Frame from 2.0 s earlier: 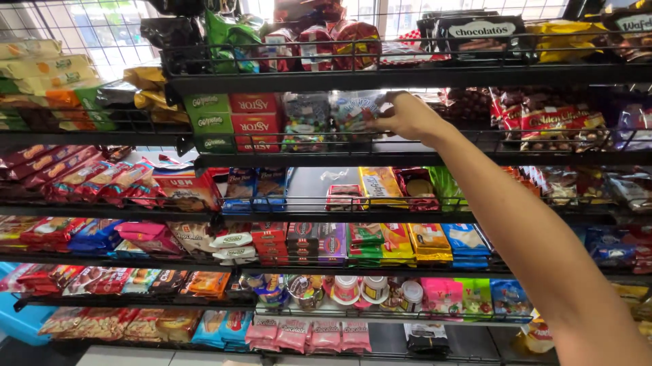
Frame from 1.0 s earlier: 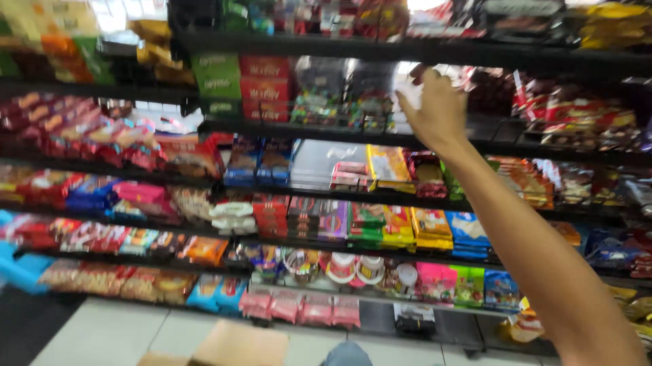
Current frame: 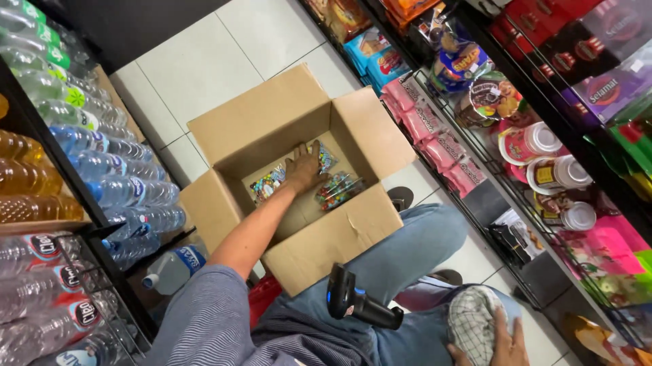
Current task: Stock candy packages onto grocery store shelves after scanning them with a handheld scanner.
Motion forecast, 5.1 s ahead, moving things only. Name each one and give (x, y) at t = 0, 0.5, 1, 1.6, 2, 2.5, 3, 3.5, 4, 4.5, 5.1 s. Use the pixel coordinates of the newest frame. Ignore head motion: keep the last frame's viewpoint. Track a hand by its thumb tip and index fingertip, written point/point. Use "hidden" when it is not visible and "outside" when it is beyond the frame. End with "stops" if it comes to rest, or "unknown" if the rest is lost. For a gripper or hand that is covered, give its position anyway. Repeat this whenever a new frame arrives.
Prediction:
clear bag of colorful candy: (317, 160) (317, 146) (468, 212) (564, 279) (543, 274) (505, 245) (511, 250) (502, 275) (490, 276) (477, 277) (481, 278)
white checkered cloth: (476, 323) (499, 325) (533, 292) (520, 302) (525, 303) (509, 294) (497, 300) (516, 327) (526, 314) (516, 296) (544, 289)
left hand: (328, 179)/(315, 142) (307, 137)/(313, 137) (434, 177)/(487, 183) (502, 237)/(554, 242) (487, 239)/(527, 242) (470, 212)/(514, 211) (475, 212)/(520, 229) (498, 247)/(499, 259) (519, 279)/(533, 253) (500, 234)/(548, 249) (481, 237)/(518, 270)
right hand: (455, 345)/(510, 312) (487, 327)/(513, 308) (482, 311)/(546, 286) (475, 301)/(513, 288) (479, 298)/(508, 287) (460, 303)/(492, 284) (443, 307)/(473, 287) (533, 328)/(548, 313) (471, 311)/(521, 297) (481, 297)/(520, 281) (516, 281)/(554, 272)

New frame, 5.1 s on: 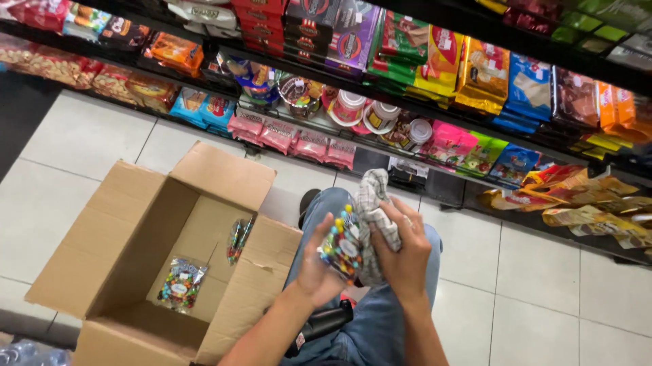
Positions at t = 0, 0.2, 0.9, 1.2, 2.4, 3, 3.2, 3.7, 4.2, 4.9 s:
clear bag of colorful candy: (343, 246) (346, 211) (323, 219) (291, 213) (310, 193) (292, 184) (276, 188) (351, 167) (511, 23) outside
white checkered cloth: (376, 222) (342, 234) (375, 269) (449, 274) (426, 279) (426, 279) (426, 279) (426, 279) hidden hidden
black handheld barcode scanner: (321, 325) (321, 325) (321, 325) (321, 325) (363, 255) (296, 330) (292, 337) hidden hidden hidden
left hand: (327, 216)/(368, 219) (307, 211)/(355, 204) (290, 204)/(325, 171) (272, 195)/(294, 167) (307, 195)/(268, 155) (277, 186)/(263, 151) (261, 176)/(280, 155) (312, 127)/(374, 100) (432, 14)/outside outside
right hand: (372, 227)/(384, 203) (325, 268)/(328, 239) (385, 285)/(382, 257) (454, 269)/(478, 239) (356, 281)/(358, 274) (315, 348)/(306, 309) (319, 335)/(298, 319) (362, 185)/(376, 170) (562, 28)/outside outside

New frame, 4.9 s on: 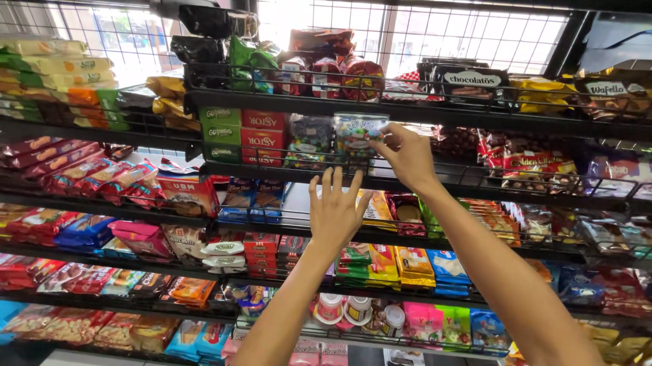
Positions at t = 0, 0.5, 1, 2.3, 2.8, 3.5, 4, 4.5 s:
left hand: (370, 193)/(358, 170) (367, 187)/(353, 166) (334, 224)/(329, 203) outside outside outside outside outside

